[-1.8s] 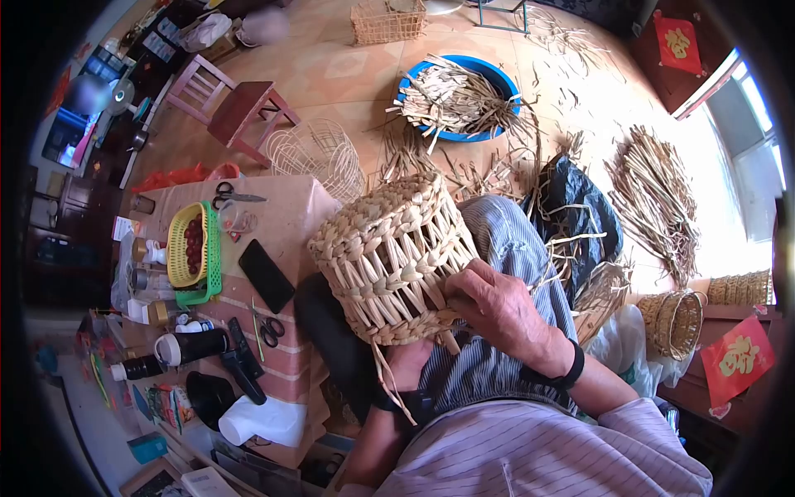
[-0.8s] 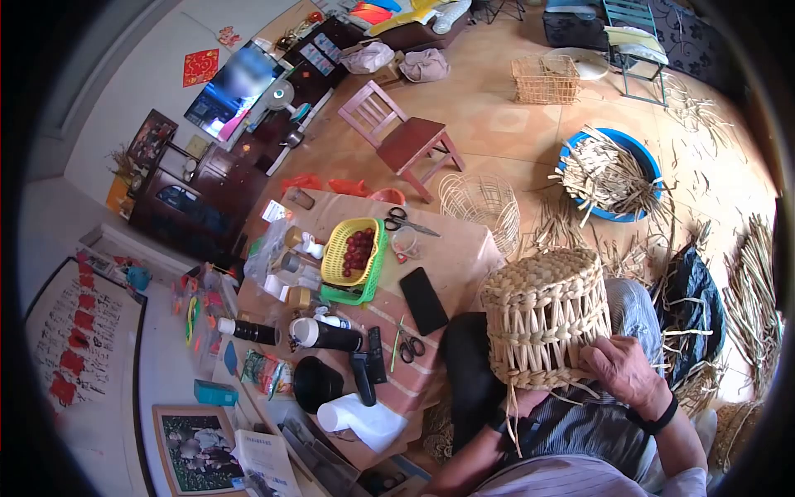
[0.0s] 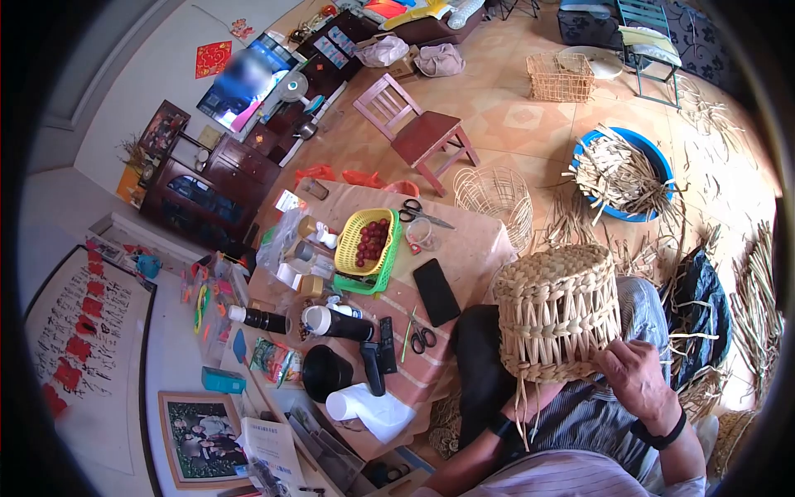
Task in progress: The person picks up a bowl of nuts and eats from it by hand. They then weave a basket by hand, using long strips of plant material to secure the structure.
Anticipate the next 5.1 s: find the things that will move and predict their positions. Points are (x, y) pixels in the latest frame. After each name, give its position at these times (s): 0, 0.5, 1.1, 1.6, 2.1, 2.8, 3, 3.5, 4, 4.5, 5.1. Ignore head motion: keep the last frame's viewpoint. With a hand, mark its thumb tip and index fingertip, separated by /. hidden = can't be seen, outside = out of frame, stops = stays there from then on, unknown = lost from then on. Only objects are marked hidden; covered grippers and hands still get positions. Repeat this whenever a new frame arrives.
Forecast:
left hand: (574, 367)/(577, 344) (562, 394)/(562, 349) (571, 383)/(565, 348) (575, 361)/(572, 338) (573, 368)/(578, 346) (559, 371)/(565, 347) (553, 364)/(563, 347) (555, 368)/(557, 333) (564, 370)/(556, 324) (570, 380)/(565, 351) (550, 355)/(561, 334)
right hand: (603, 373)/(604, 363) (655, 384)/(667, 380) (682, 351)/(687, 334) (610, 367)/(613, 357) (647, 369)/(662, 368) (716, 319)/(728, 323) (692, 316)/(697, 317) (588, 379)/(593, 367) (597, 349)/(608, 347) (587, 363)/(588, 349) (585, 356)/(588, 350)

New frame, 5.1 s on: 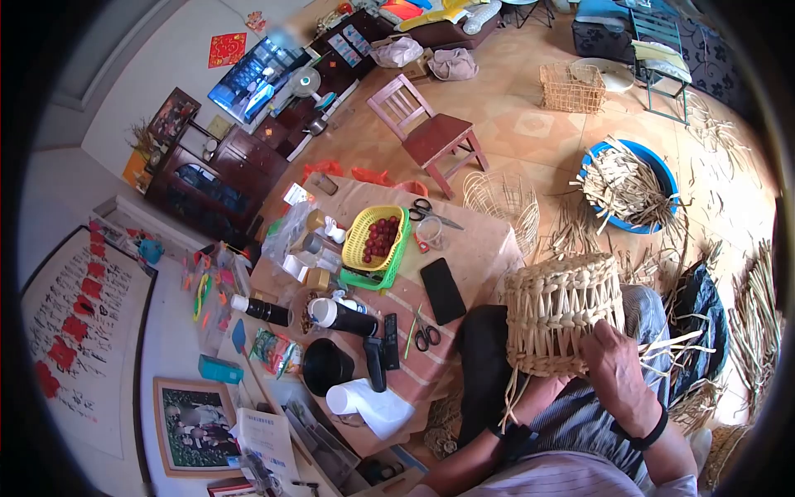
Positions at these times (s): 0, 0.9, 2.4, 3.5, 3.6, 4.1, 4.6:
left hand: (554, 357)/(565, 336) (561, 358)/(566, 343) (535, 348)/(541, 332) (569, 362)/(561, 336) (570, 358)/(559, 330) (578, 357)/(577, 337) (580, 358)/(578, 340)
right hand: (590, 356)/(593, 350) (595, 358)/(601, 350) (588, 350)/(593, 346) (600, 356)/(600, 337) (600, 353)/(598, 336) (599, 357)/(602, 347) (607, 358)/(613, 335)

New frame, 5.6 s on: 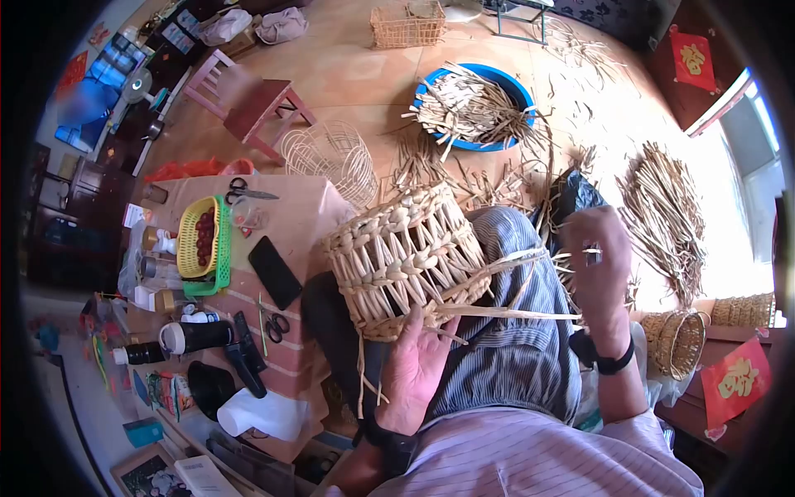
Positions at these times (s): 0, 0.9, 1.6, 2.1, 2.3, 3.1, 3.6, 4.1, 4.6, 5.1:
woven straw basket: (407, 261) (420, 267) (421, 266) (422, 264) (414, 262) (421, 264) (424, 263) (410, 271) stops
long dried plant strip: hidden hidden hidden hidden hidden hidden hidden (605, 306) (374, 288) (498, 369)
left hand: (416, 310)/(418, 290) (387, 334)/(387, 311) (379, 337)/(391, 313) (372, 329)/(390, 307) (364, 329)/(381, 305) (373, 333)/(380, 303) (382, 333)/(394, 310) (413, 384)/(425, 388) (427, 343)/(449, 347) (439, 341)/(474, 349)
right hand: (564, 238)/(569, 225) (491, 351)/(496, 341) (585, 293)/(586, 286) (608, 318)/(607, 318) (579, 342)/(578, 343) (548, 286)/(548, 286) (591, 318)/(592, 325) (616, 278)/(609, 277) (515, 390)/(502, 381) (509, 348)/(505, 318)

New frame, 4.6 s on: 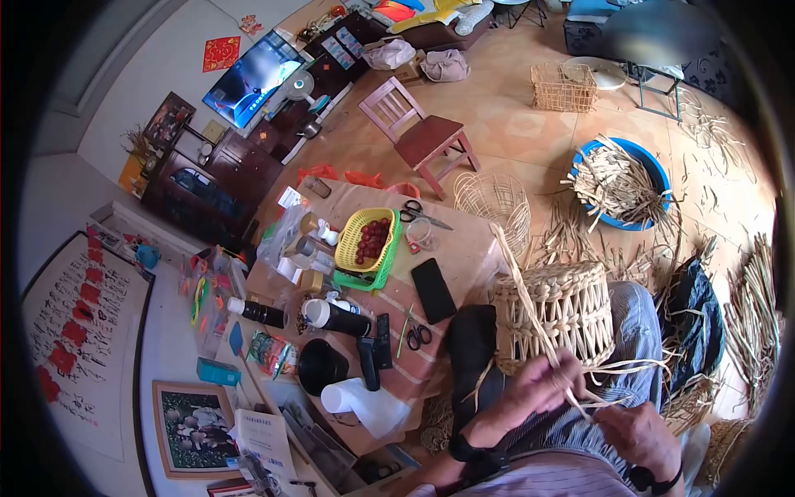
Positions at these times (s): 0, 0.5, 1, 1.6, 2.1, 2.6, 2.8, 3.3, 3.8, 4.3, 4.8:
long dried plant strip: (537, 321) (606, 401) (598, 366) (561, 375) (554, 375) (557, 372) (554, 375) (554, 377) (550, 374) (569, 387) (576, 387)
left hand: (567, 368)/(577, 378) (573, 370)/(592, 386) (579, 423)/(596, 407) (536, 369)/(539, 353) (537, 362)/(540, 357) (536, 361)/(542, 357) (531, 360)/(544, 357) (535, 362)/(539, 343) (535, 365)/(537, 344) (539, 361)/(541, 341) (541, 361)/(536, 341)
right hand: (606, 431)/(600, 420) (620, 385)/(624, 359) (606, 371)/(599, 377) (572, 367)/(588, 370) (563, 369)/(580, 373) (560, 370)/(576, 373) (557, 370)/(573, 370) (561, 363)/(576, 362) (556, 362)/(568, 363) (583, 375)/(591, 359) (595, 370)/(595, 359)

